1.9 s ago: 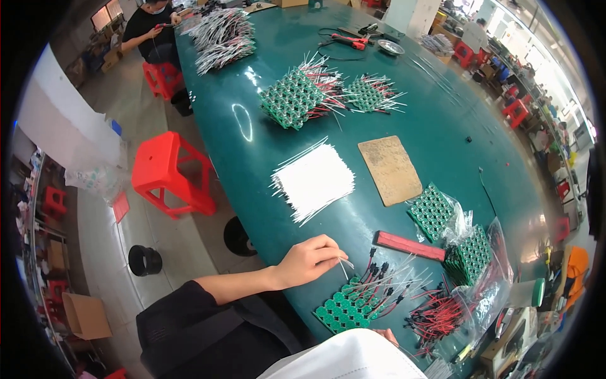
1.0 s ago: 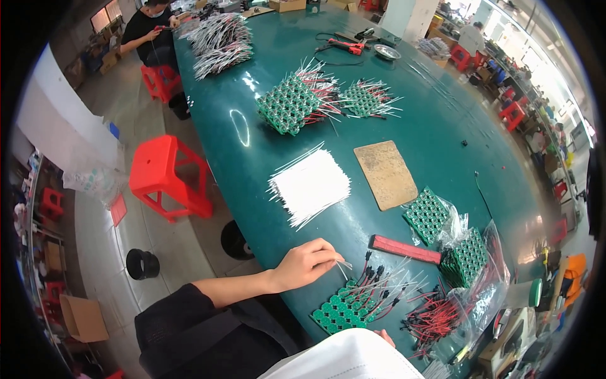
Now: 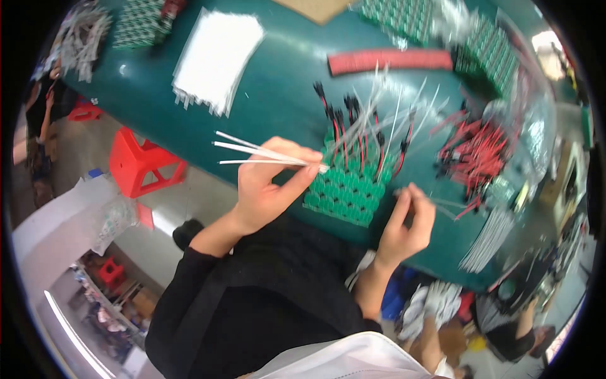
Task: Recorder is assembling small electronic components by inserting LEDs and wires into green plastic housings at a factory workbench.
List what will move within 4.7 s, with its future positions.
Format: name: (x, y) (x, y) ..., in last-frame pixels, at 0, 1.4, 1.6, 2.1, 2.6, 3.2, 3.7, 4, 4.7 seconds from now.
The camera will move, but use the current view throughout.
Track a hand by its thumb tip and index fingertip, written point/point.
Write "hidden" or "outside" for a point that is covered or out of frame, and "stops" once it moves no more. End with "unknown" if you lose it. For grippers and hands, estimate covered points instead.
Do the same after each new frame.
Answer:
small bunch of white wires: (268, 154) (326, 196) (318, 206) (313, 189) (324, 181) (330, 195) (347, 194) (377, 173) hidden
small bunch of grey wires: (437, 202) (411, 212) (409, 203) (426, 226) (415, 227) hidden hidden hidden hidden
red-black connector cable: hidden hidden hidden hidden hidden hidden (474, 205) (461, 224) (371, 220)
left hand: (311, 167)/(315, 158) (344, 186)/(347, 177) (353, 188)/(357, 182) (352, 183)/(352, 178) (351, 188)/(354, 170) (364, 200)/(362, 195) (361, 199)/(366, 190) (363, 200)/(379, 160) (337, 229)/(348, 203)
right hand: (405, 192)/(410, 191) (374, 189)/(386, 188) (371, 188)/(382, 183) (393, 205)/(406, 199) (379, 206)/(393, 200) (397, 209)/(412, 200) (465, 218)/(469, 225) (448, 236)/(450, 241) (359, 239)/(374, 237)

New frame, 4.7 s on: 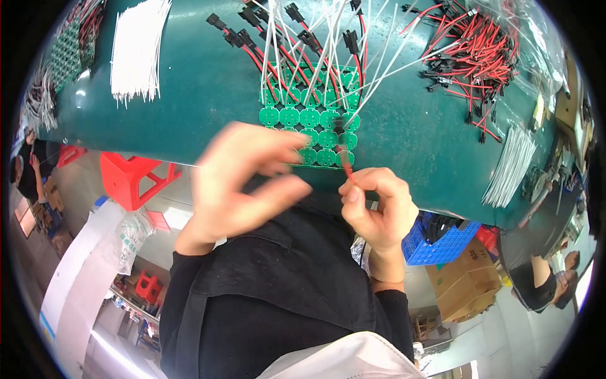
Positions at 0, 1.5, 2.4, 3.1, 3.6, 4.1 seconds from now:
red-black connector cable: (345, 156) (320, 144) (327, 94) stops
red-black connector cable: hidden (464, 137) (362, 210) (266, 116) (266, 123) (274, 134)
red-black connector cable: hidden hidden (469, 147) (442, 124) (440, 125) (438, 129)
left hand: (301, 180)/(300, 142) (341, 130)/(340, 130) (334, 200)/(344, 187) (303, 117)/(297, 108) (302, 117)/(296, 108) (302, 118)/(297, 115)
right hand: (341, 184)/(357, 179) (464, 159)/(480, 144) (369, 188)/(377, 167) (441, 151)/(448, 154) (437, 151)/(445, 154) (434, 157)/(441, 162)

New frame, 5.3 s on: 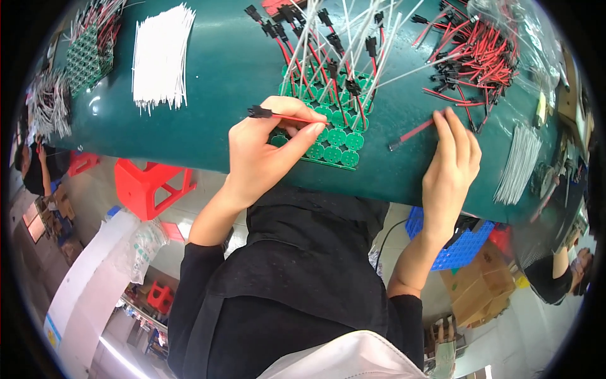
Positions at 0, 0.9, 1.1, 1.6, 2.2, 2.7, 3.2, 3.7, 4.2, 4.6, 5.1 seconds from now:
red-black connector cable: (286, 117) (294, 133) (309, 95) (312, 90) stops
red-black connector cable: (414, 132) (508, 174) (484, 175) (285, 142) (266, 123) (272, 131) (300, 85) stops
red-black connector cable: hidden hidden hidden (464, 104) (464, 104) (460, 130) (460, 150) (262, 164) (252, 118) (254, 120) (265, 111)
left hand: (316, 127)/(313, 118) (319, 124)/(309, 121) (325, 122)/(314, 109) (328, 174)/(326, 153) (299, 120)/(297, 115) (300, 122)/(297, 121) (305, 115)/(287, 93) (304, 171)/(299, 160) (279, 117)/(273, 110) (279, 117)/(271, 113) (293, 118)/(280, 103)
right hand: (444, 148)/(442, 119) (482, 190)/(487, 174) (443, 192)/(447, 185) (343, 170)/(346, 165) (442, 137)/(448, 135) (441, 148)/(457, 153) (432, 172)/(435, 174) (315, 171)/(325, 159) (372, 152)/(373, 145) (371, 150)/(372, 143) (376, 154)/(378, 147)

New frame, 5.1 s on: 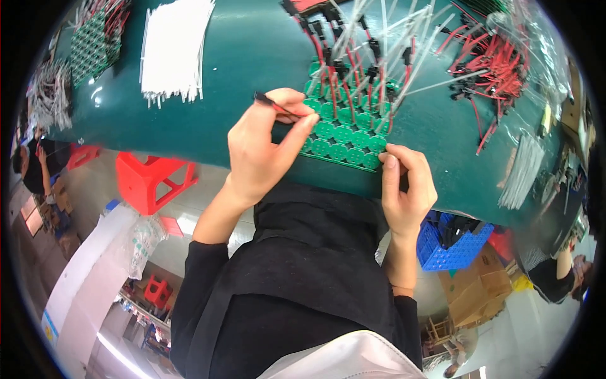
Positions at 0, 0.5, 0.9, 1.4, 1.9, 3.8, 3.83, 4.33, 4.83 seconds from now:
red-black connector cable: (280, 108) (291, 74) (316, 74) stops
small bunch of white wires: hidden hidden hidden hidden (167, 75) (235, 107) (235, 108) (276, 108) (281, 120)
small bunch of grey wires: hidden hidden hidden hidden (512, 175) (467, 136) (466, 140) (402, 128) (392, 124)
left hand: (309, 116)/(297, 101) (308, 109)/(294, 88) (220, 72)/(208, 81) (178, 57)/(166, 62) (166, 53)/(169, 56) (270, 107)/(269, 100) (270, 107)/(268, 100) (310, 117)/(306, 107) (311, 116)/(309, 106)
right hand: (389, 154)/(392, 148) (512, 175)/(518, 178) (519, 178)/(523, 176) (524, 178)/(528, 174) (528, 182)/(529, 179) (447, 145)/(450, 139) (447, 146)/(451, 139) (340, 125)/(350, 117) (337, 121)/(347, 111)

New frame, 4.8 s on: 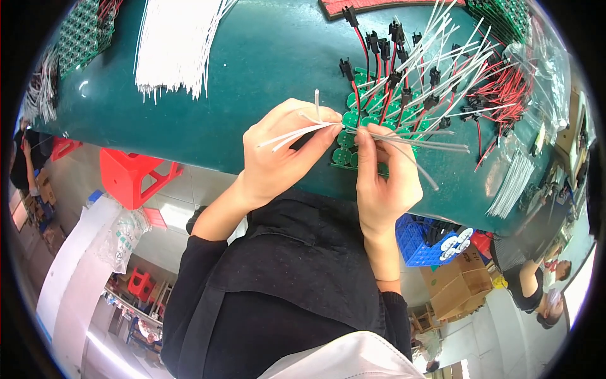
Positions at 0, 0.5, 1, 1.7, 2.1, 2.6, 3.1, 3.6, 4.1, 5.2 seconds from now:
small bunch of white wires: (303, 129) (310, 131) (320, 120) (334, 116) (362, 98) (326, 111) (336, 119) (353, 115) (361, 105) (356, 123)
small bunch of grey wires: (413, 145) (419, 147) (423, 150) (425, 144) (426, 144) (419, 145) (419, 151) (411, 142) (392, 135) (403, 122)
left hand: (334, 127)/(335, 118) (335, 126)/(337, 119) (335, 126)/(335, 119) (335, 123)/(337, 116) (337, 129)/(338, 115) (347, 132)/(349, 119) (350, 130)/(354, 124) (351, 130)/(354, 120) (349, 131)/(356, 105) (369, 136)/(368, 129)
right hand: (358, 134)/(371, 127) (366, 141)/(381, 133) (376, 144)/(388, 140) (378, 136)/(390, 134) (376, 134)/(389, 130) (373, 135)/(387, 130) (373, 135)/(388, 128) (373, 134)/(387, 128) (372, 131)/(386, 121) (384, 138)/(403, 137)

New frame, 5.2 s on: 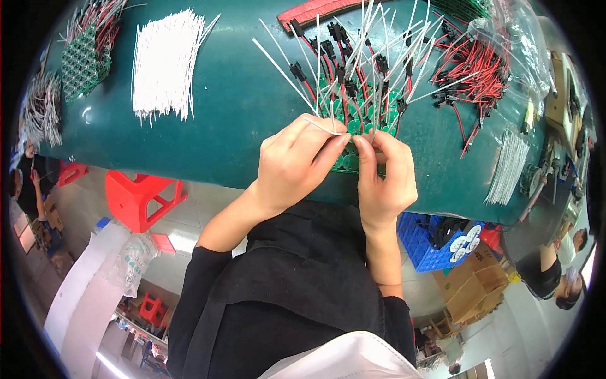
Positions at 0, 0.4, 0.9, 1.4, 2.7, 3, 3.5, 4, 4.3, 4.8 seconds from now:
small bunch of white wires: (328, 127) (323, 122) (345, 114) (312, 138) hidden hidden hidden hidden hidden hidden
small bunch of grey wires: (374, 118) (449, 156) (430, 148) (388, 124) (437, 144) (427, 141) hidden hidden hidden hidden
red-black connector cable: hidden hidden hidden (471, 141) (471, 141) (471, 141) (474, 138) (450, 145) (370, 166) (337, 144)
left hand: (343, 137)/(338, 130) (343, 138)/(335, 107) (351, 136)/(347, 105) (359, 145)/(353, 134) (366, 137)/(363, 122) (354, 169)/(355, 170) (360, 184)/(370, 183) (343, 156)/(359, 151) (377, 190)/(379, 174) (361, 147)/(362, 130)
right hand: (359, 137)/(375, 133) (401, 157)/(415, 156) (378, 137)/(392, 141) (372, 135)/(389, 137) (388, 148)/(405, 152) (385, 145)/(403, 149) (468, 147)/(465, 145) (439, 163)/(441, 168) (377, 191)/(386, 190) (407, 159)/(416, 154)

